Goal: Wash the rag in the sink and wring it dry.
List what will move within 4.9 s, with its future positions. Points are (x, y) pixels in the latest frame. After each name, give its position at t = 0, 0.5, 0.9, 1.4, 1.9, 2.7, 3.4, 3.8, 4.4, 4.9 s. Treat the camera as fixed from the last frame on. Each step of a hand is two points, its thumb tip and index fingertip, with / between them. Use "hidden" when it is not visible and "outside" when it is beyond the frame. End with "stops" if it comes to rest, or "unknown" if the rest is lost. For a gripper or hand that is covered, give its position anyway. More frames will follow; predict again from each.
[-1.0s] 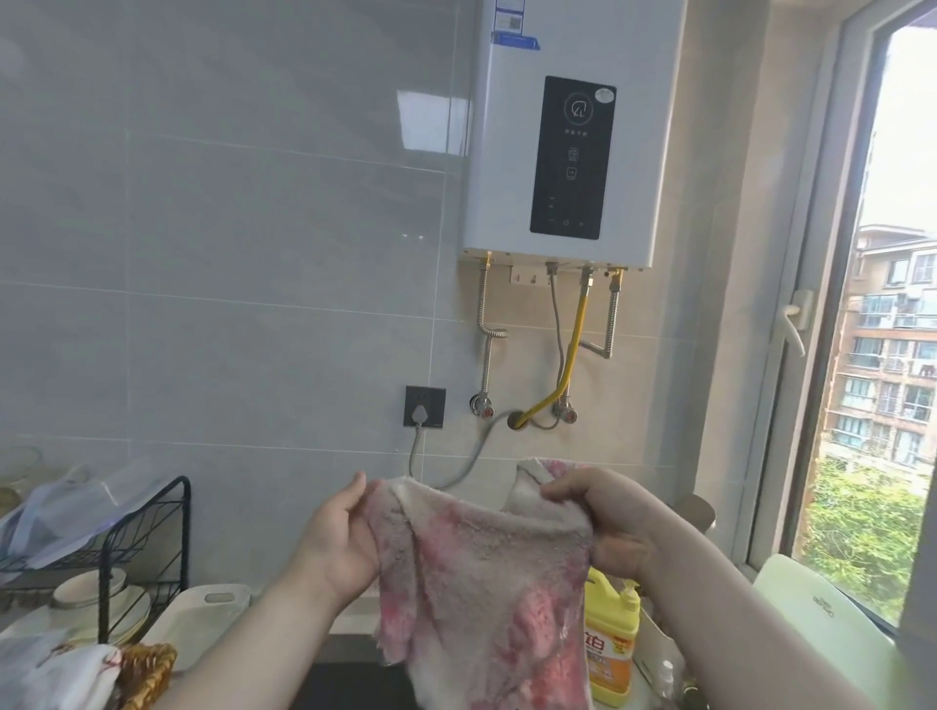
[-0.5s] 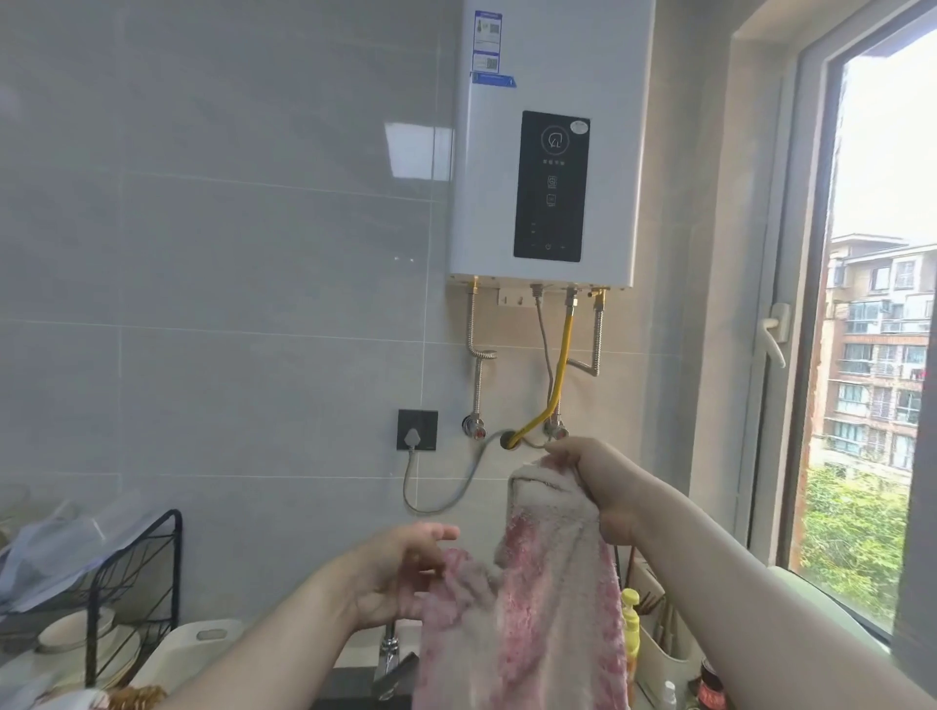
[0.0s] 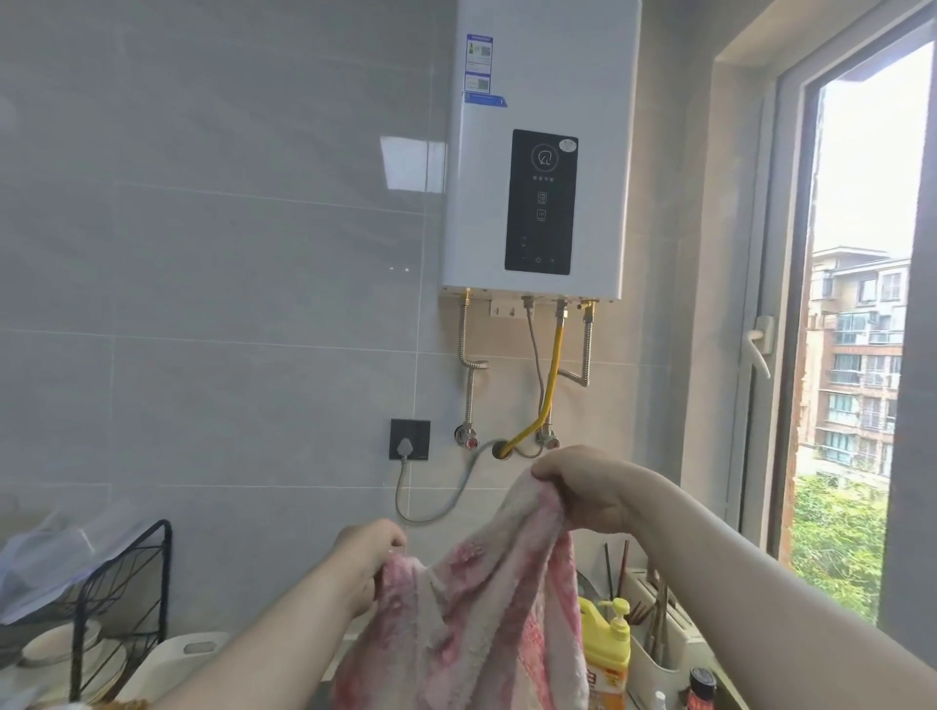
pink and white striped rag: (471, 622) (469, 575) (493, 617) (535, 605) (471, 578) (432, 589) (507, 569) (475, 592) (505, 615) (510, 649)
left hand: (402, 557)/(401, 546) (367, 479)/(378, 464) (408, 578)/(424, 568) (413, 667)/(416, 655) (333, 449)/(352, 455) (453, 442)/(449, 445) (489, 504)/(466, 477) (451, 428)/(487, 445) (432, 533)/(484, 636) (472, 586)/(478, 587)
right hand: (532, 477)/(530, 477) (562, 441)/(571, 459) (551, 440)/(553, 444) (564, 395)/(563, 403) (597, 434)/(609, 443) (462, 462)/(447, 467) (526, 433)/(514, 427) (554, 477)/(505, 492) (496, 554)/(491, 538) (523, 563)/(501, 569)

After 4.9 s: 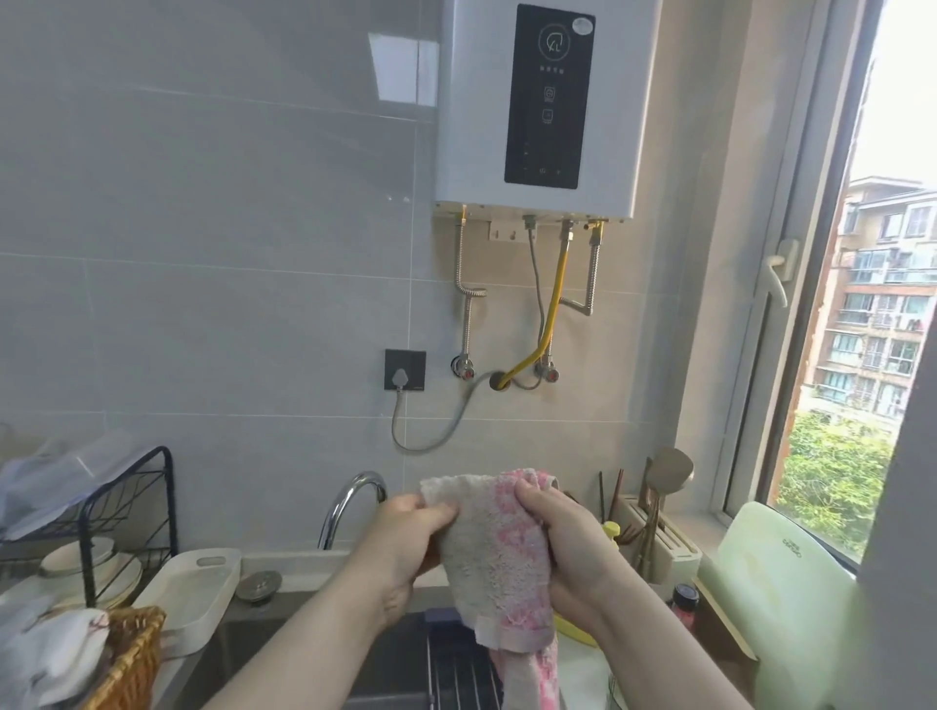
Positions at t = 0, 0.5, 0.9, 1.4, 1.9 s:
pink and white striped rag: (498, 568) (529, 676) outside outside outside
left hand: (460, 509)/(467, 510) (475, 612)/(482, 577) (483, 673)/(482, 677) outside outside
right hand: (512, 488)/(490, 493) (541, 592)/(572, 591) outside outside outside

